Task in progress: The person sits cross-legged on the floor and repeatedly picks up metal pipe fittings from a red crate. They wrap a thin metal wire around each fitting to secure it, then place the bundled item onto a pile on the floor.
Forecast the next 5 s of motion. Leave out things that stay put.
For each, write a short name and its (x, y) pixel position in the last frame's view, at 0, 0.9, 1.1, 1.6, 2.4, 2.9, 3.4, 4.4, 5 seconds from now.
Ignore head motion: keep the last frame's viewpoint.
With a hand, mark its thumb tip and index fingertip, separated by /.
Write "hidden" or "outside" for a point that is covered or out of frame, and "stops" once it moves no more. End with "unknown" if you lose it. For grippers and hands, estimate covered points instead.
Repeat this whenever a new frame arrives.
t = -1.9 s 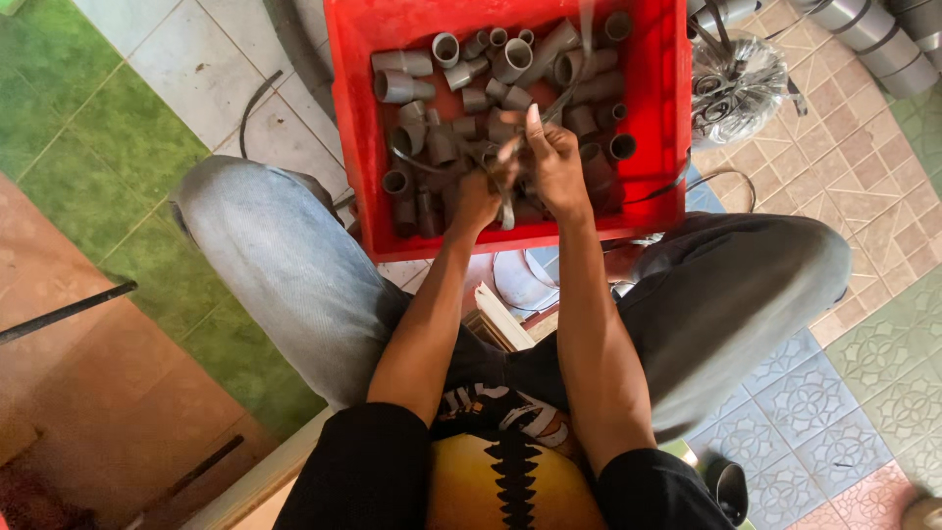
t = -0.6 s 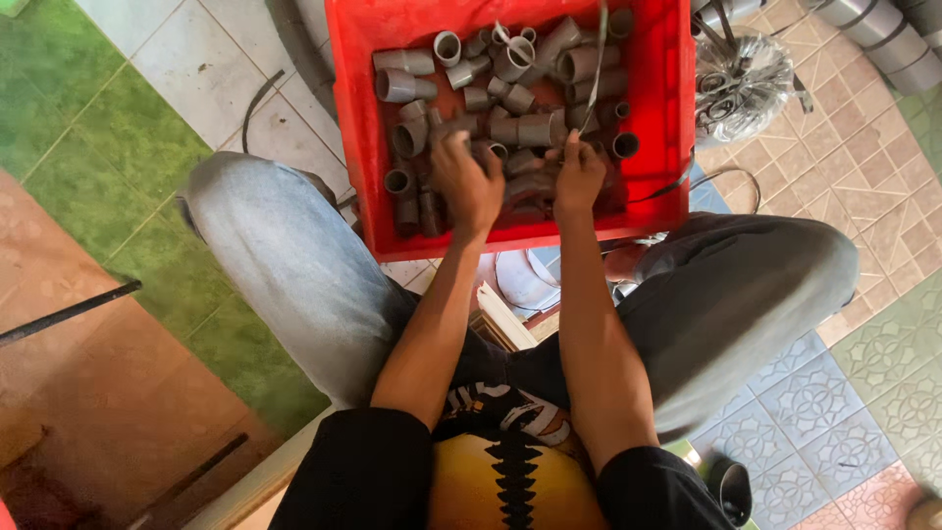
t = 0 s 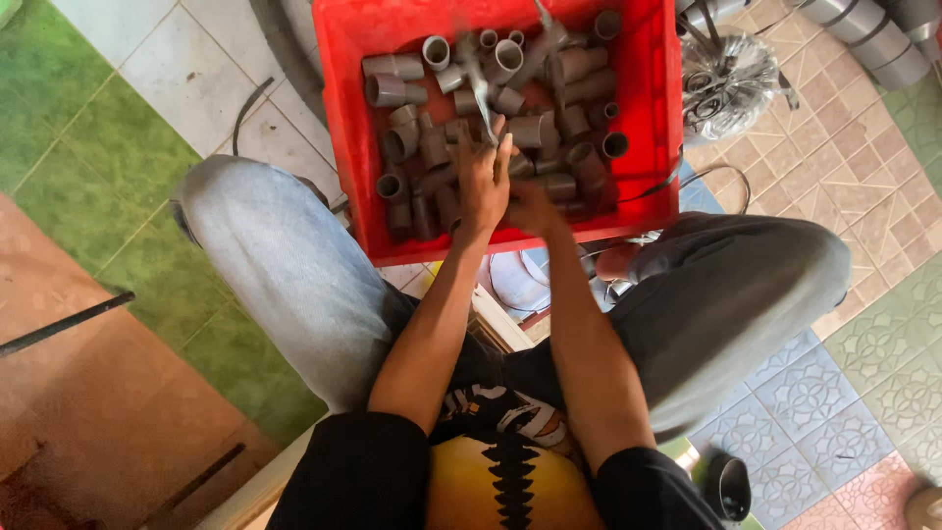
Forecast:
long thin gray strap: (480, 96) (627, 84) (540, 105) (440, 105) (476, 97) (388, 136) (404, 140) (410, 116) (406, 124)
gray PVC pipe coupling: hidden hidden hidden hidden (499, 185) (465, 171) (474, 186) (492, 181) (498, 183)
left hand: (514, 140)/(510, 111) (520, 233)/(529, 218) (510, 171)/(515, 181) (494, 119)/(513, 122) (487, 163)/(502, 177) (433, 169)/(432, 188) (468, 186)/(436, 190) (469, 172)/(443, 189) (423, 179)/(452, 182)
right hand: (476, 209)/(473, 188) (616, 106)/(558, 135) (517, 132)/(536, 121) (497, 170)/(500, 186) (565, 110)/(546, 125) (492, 175)/(522, 175) (477, 141)/(506, 162) (521, 148)/(537, 168) (507, 145)/(561, 162)

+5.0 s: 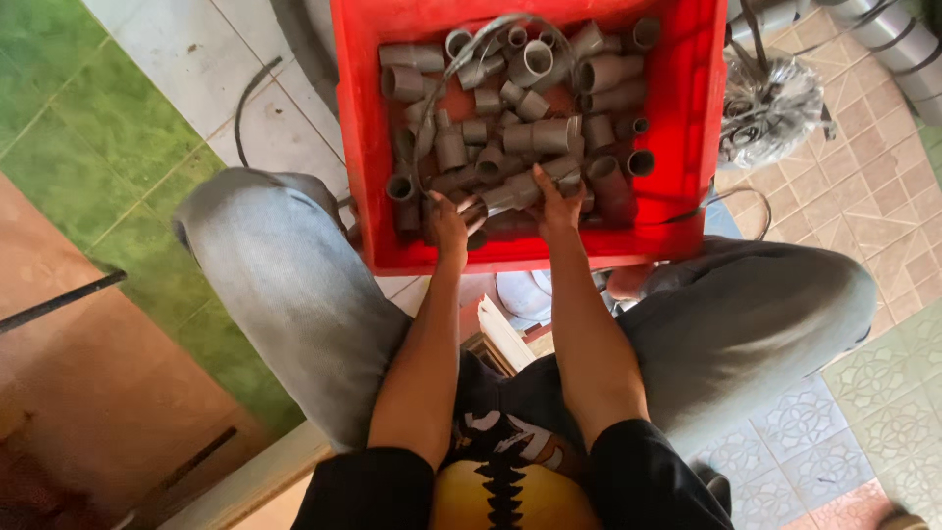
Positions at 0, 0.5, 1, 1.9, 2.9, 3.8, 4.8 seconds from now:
long thin gray strap: (424, 125) (439, 107) (445, 116) (501, 130) (510, 204) (471, 136) (542, 251)
gray PVC pipe coupling: (515, 191) (535, 177) (535, 177) (535, 177) (535, 177) hidden hidden
left hand: (438, 187)/(467, 189) (452, 180)/(468, 197) (442, 179)/(485, 201) (480, 163)/(513, 172) (503, 154)/(505, 157) (473, 140)/(509, 145) (483, 152)/(508, 162)
right hand: (530, 159)/(584, 176) (471, 204)/(461, 190) (481, 212)/(475, 201) (470, 224)/(476, 194) (512, 211)/(512, 215) (491, 212)/(499, 182) (466, 224)/(467, 218)

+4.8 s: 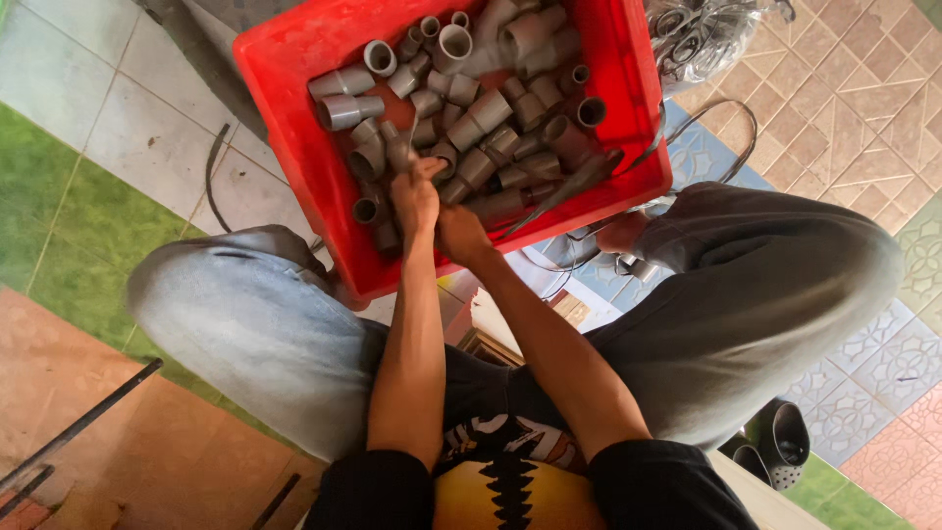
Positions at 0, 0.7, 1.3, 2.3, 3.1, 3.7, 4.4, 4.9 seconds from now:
long thin gray strap: (508, 233) (537, 212) (549, 223) (511, 223) (550, 187) (529, 210) (477, 183) (491, 170)
wide gray PVC reducer fitting: (531, 32) (531, 32) (531, 32) (531, 32) (531, 32) (517, 39) (454, 106) (379, 157)
left hand: (414, 155)/(445, 157) (463, 149)/(476, 160) (470, 142)/(485, 160) (434, 134)/(432, 139) (524, 45)/(528, 39) (534, 36)/(503, 38) (492, 97)/(451, 116) (395, 143)/(370, 162)
right hand: (428, 228)/(429, 222) (450, 194)/(453, 186) (457, 201)/(460, 202) (427, 201)/(432, 213) (529, 51)/(516, 85) (547, 24)/(542, 30) (473, 111)/(469, 113) (464, 209)/(458, 203)

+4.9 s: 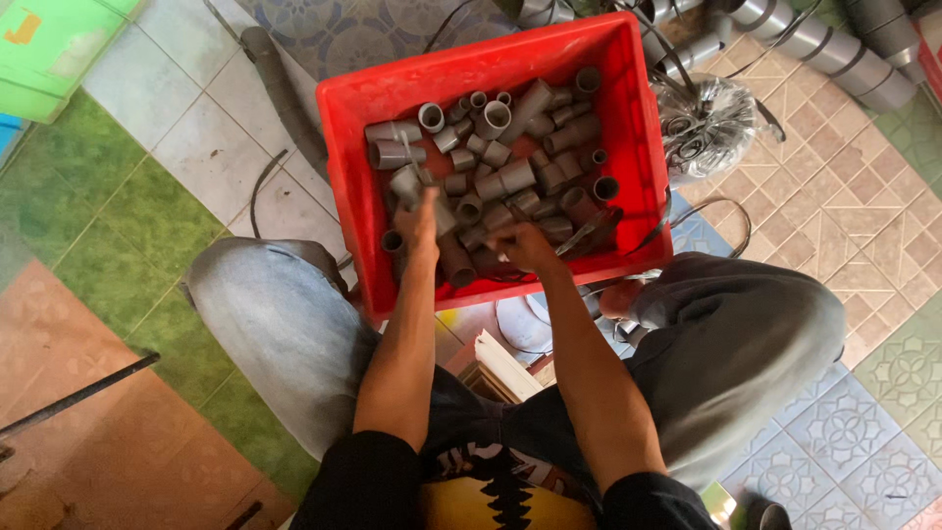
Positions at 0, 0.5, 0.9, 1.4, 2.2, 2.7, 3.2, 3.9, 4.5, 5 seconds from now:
long thin gray strap: (515, 221) (475, 222) (481, 228) (488, 267) (496, 275) (483, 249) (427, 191) (409, 137) (354, 130) (378, 189)
wide gray PVC reducer fitting: (419, 194) (446, 226) (441, 230) (430, 230) (411, 222) (454, 230) (476, 230) (484, 224) (501, 227) (488, 236)
left hand: (438, 183)/(411, 197) (455, 200)/(447, 206) (447, 200)/(453, 204) (422, 199)/(430, 206) (381, 194)/(407, 197) (430, 200)/(443, 209) (436, 195)/(449, 200) (446, 166)/(423, 169) (449, 188)/(418, 187) (402, 191)/(406, 192)
right hand: (486, 251)/(481, 245) (481, 230)/(474, 218) (490, 235)/(492, 225) (481, 260)/(474, 261) (498, 284)/(498, 282) (479, 250)/(484, 233) (463, 255)/(476, 225) (469, 250)/(483, 234) (499, 266)/(517, 248) (487, 274)/(506, 251)

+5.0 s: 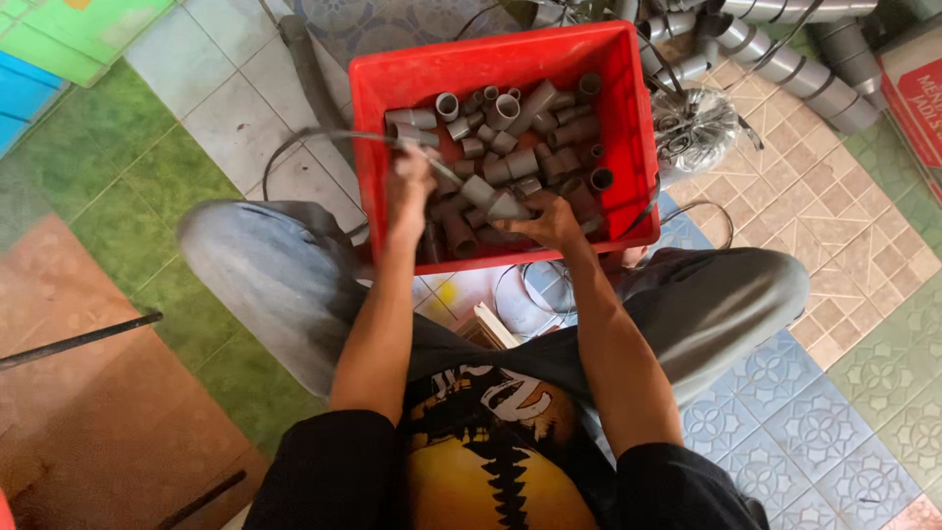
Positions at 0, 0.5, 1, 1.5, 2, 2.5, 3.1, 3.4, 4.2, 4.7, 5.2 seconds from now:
long thin gray strap: (405, 144) (385, 147) (406, 162) (411, 158) (411, 140) (440, 130) (460, 132) (464, 124) (480, 125) (468, 173) (442, 172)
wide gray PVC reducer fitting: (497, 203) (492, 203) (480, 194) (492, 200) (483, 187) (498, 198) (501, 216) (497, 220) (504, 215) (500, 192) (500, 192)
left hand: (426, 147)/(428, 152) (437, 155)/(439, 164) (457, 150)/(467, 165) (376, 125)/(421, 118) (461, 148)/(471, 160) (449, 129)/(468, 140) (459, 132)/(475, 140) (472, 139)/(490, 151) (480, 145)/(496, 152) (445, 140)/(463, 148) (408, 140)/(431, 143)
right hand: (496, 232)/(514, 215) (490, 234)/(507, 214) (475, 233)/(492, 214) (489, 238)/(508, 201) (481, 227)/(499, 196) (490, 237)/(509, 195) (496, 245)/(513, 211) (485, 244)/(491, 208) (482, 231)/(494, 195) (489, 222)/(491, 218) (507, 203)/(512, 207)

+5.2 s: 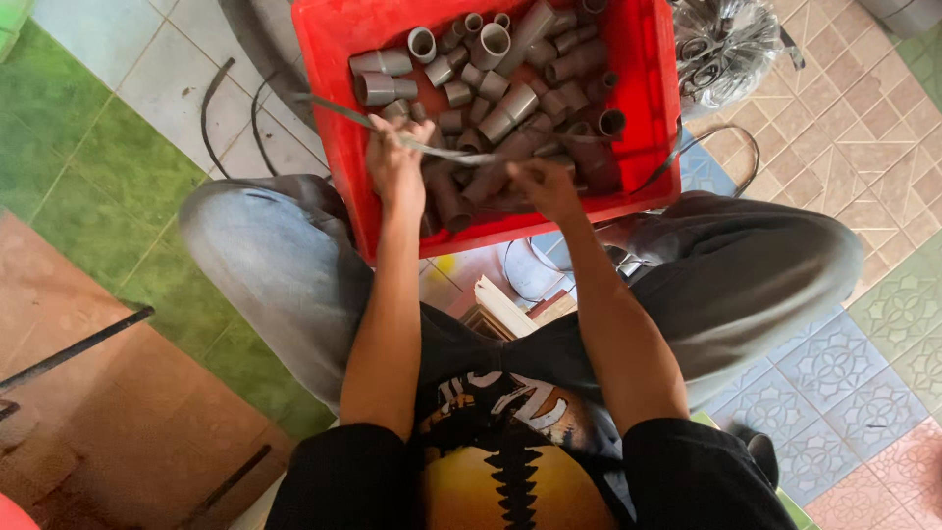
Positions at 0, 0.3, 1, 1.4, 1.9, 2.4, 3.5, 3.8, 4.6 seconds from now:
long thin gray strap: (419, 146) (431, 120) (395, 132) (430, 165) (427, 162) (434, 165) (424, 186) (410, 194) (426, 191)
left hand: (372, 113)/(402, 113) (461, 136)/(480, 148) (467, 140)/(490, 146) (417, 135)/(454, 136) (421, 136)/(457, 139) (436, 144)/(473, 149) (454, 178)/(463, 182) (423, 186)/(447, 190) (408, 122)/(411, 133)
right hand: (500, 175)/(505, 176) (473, 174)/(476, 170) (470, 198)/(476, 199) (484, 208)/(494, 181) (480, 207)/(486, 192) (488, 205)/(489, 182) (454, 217)/(455, 215) (442, 247)/(446, 243) (400, 140)/(399, 153)

